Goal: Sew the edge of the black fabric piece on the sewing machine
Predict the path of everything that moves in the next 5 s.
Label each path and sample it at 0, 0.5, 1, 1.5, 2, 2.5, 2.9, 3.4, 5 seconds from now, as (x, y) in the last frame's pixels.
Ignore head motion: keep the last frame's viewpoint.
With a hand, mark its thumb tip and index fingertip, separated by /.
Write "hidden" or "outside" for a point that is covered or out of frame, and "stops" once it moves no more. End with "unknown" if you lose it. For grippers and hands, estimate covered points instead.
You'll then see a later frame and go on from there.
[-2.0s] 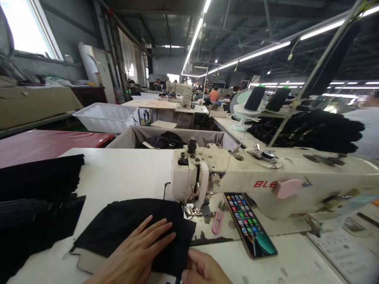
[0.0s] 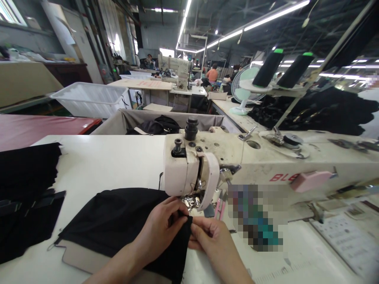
black fabric piece with beige edge: (123, 226) (123, 226) (124, 225) (122, 224) (120, 224) (117, 228) (115, 228) (112, 228) (119, 218)
left hand: (184, 217)/(188, 217) (184, 218)/(187, 221) (187, 217)/(189, 218) (183, 217)/(186, 217) (176, 214)/(179, 216) (174, 209)/(179, 211) (174, 205)/(179, 208) (172, 201)/(175, 200) (176, 220)/(186, 213)
right hand: (186, 223)/(181, 227) (184, 222)/(180, 225) (187, 220)/(183, 229) (188, 221)/(184, 228) (184, 235)/(179, 218) (190, 238)/(176, 225) (186, 242)/(176, 215) (187, 237)/(178, 213) (195, 244)/(181, 222)

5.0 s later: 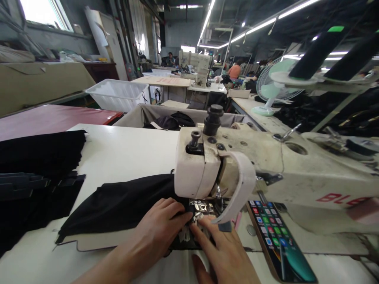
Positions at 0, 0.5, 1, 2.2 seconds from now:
left hand: (184, 223)/(196, 217) (189, 223)/(193, 229) (192, 226)/(195, 230) (187, 214)/(188, 223)
right hand: (203, 253)/(189, 225) (205, 254)/(190, 230) (209, 253)/(191, 230) (211, 240)/(192, 217)

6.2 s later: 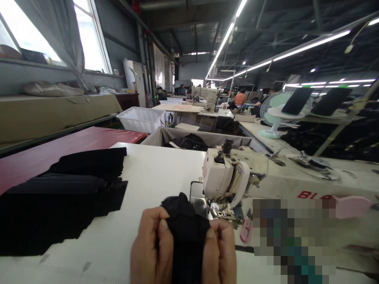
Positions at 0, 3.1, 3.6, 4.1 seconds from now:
black fabric piece with beige edge: (187, 237) (176, 225) (176, 218) (176, 203)
right hand: (211, 228)/(204, 235) (211, 253)/(205, 235) (217, 243)/(203, 226) (224, 253)/(203, 223)

